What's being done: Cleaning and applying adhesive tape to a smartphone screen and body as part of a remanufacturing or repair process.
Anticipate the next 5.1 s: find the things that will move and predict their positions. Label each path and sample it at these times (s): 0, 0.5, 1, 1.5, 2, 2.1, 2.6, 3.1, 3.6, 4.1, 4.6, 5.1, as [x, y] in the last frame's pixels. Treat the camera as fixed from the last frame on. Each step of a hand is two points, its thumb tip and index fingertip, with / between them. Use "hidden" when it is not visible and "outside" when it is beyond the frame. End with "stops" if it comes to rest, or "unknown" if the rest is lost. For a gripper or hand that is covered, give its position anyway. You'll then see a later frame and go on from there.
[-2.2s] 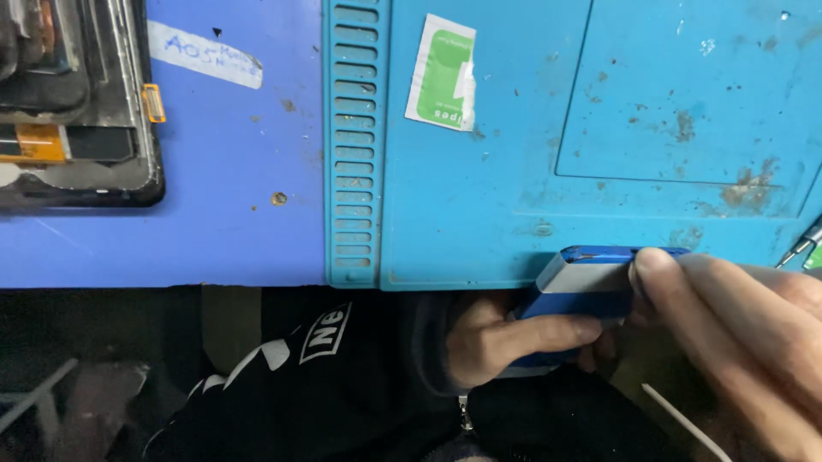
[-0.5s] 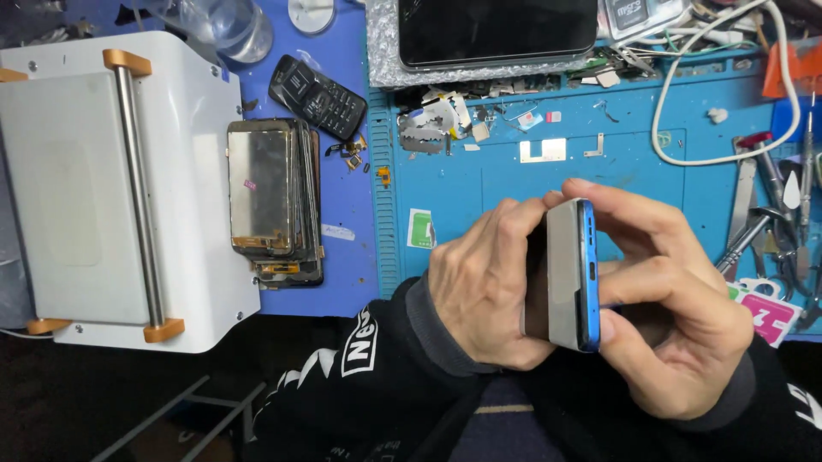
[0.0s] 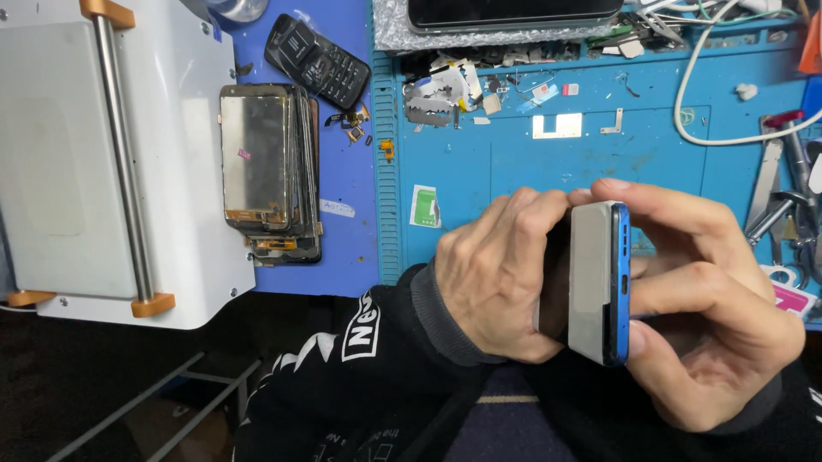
blue smartphone with white tape strips: [586, 282] [569, 300] [582, 225] [603, 278] [538, 320] [528, 334] [528, 341] [538, 334] [532, 336] stops
small blue plastic pry pick: hidden hidden hidden [683, 239] [685, 323] [676, 324] [636, 327] [598, 329] [593, 325] [603, 329] [605, 331] [586, 329]
left hand: [591, 302]/[553, 200] [583, 298]/[541, 210] [597, 297]/[529, 165] [567, 244]/[564, 190] [541, 285]/[586, 272] [533, 307]/[584, 306] [531, 319]/[568, 334] [538, 325]/[562, 335] [536, 325]/[558, 336] [537, 326]/[561, 337] [537, 328]/[557, 345] [535, 326]/[559, 335]
right hand: [614, 318]/[616, 295] [593, 328]/[597, 305] [625, 317]/[633, 296] [670, 241]/[670, 244] [672, 327]/[673, 311] [681, 327]/[682, 315] [621, 331]/[622, 321] [608, 340]/[606, 315] [606, 344]/[592, 315] [615, 349]/[603, 317] [617, 351]/[607, 317] [598, 347]/[585, 316]

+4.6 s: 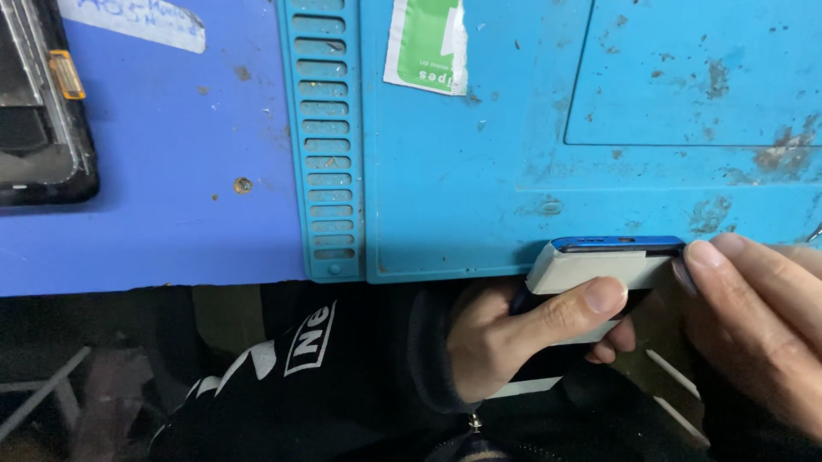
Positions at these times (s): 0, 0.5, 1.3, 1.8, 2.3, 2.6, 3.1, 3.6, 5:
small blue plastic pry pick: [683, 275] [659, 275] [680, 264] [677, 262] [679, 264] [670, 264] [667, 259] [662, 259] [669, 257]
left hand: [607, 288]/[626, 313] [602, 285]/[630, 293] [603, 277]/[627, 305] [601, 278]/[625, 307] [601, 280]/[622, 309] [598, 281]/[624, 299] stops
right hand: [691, 304]/[708, 250] [669, 302]/[676, 252] [684, 301]/[693, 239] [683, 286]/[693, 240] [687, 301]/[695, 245] [684, 300]/[685, 245] [681, 301]/[691, 246] [687, 305]/[681, 233] [698, 286]/[673, 230]

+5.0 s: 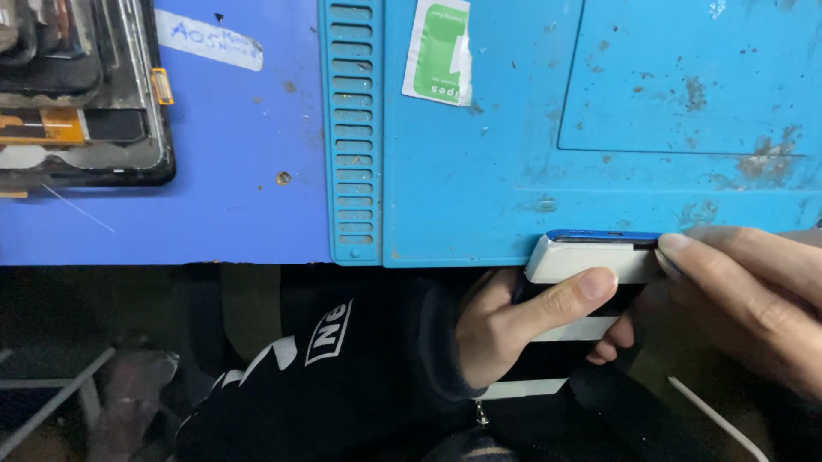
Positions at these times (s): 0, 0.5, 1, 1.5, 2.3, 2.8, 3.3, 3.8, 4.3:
small blue plastic pry pick: [667, 263] [654, 266] [648, 264] [643, 264] [647, 262] [640, 258] stops
left hand: [600, 277]/[625, 297] [600, 277]/[623, 298] [602, 282]/[620, 301] [603, 281]/[622, 300] [593, 297]/[622, 302] stops
right hand: [695, 291]/[669, 236] [661, 310]/[639, 239] [640, 305]/[636, 240] [644, 305]/[633, 244] [663, 304]/[633, 242] [665, 297]/[628, 247] [651, 304]/[617, 244] [651, 305]/[626, 239] [638, 312]/[635, 241]

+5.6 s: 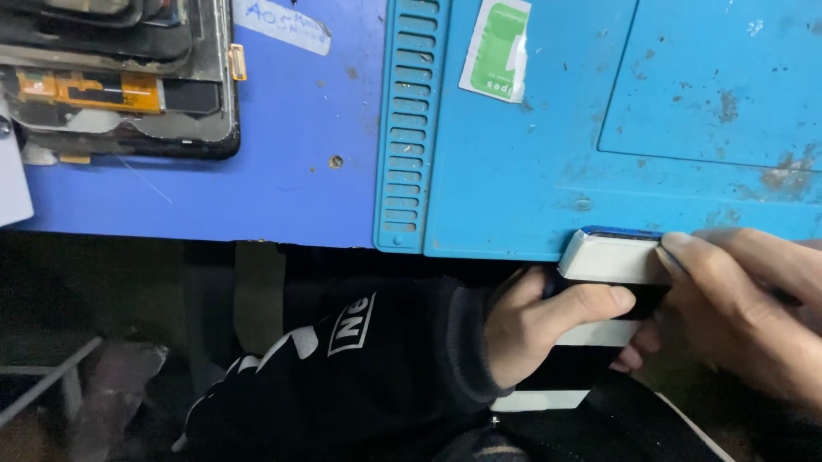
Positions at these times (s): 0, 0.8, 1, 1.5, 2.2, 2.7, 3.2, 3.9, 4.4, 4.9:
small blue plastic pry pick: [669, 262] [658, 262] [655, 259] [653, 259] [642, 257] [655, 262] [660, 264] [649, 265] [651, 266] [648, 274]
right hand: [655, 313]/[662, 242] [659, 320]/[643, 243] [659, 313]/[648, 244] [656, 307]/[649, 242] [645, 310]/[657, 239] [667, 309]/[652, 244] [682, 286]/[678, 256] [665, 302]/[670, 242] [658, 313]/[659, 240] [645, 342]/[646, 248]

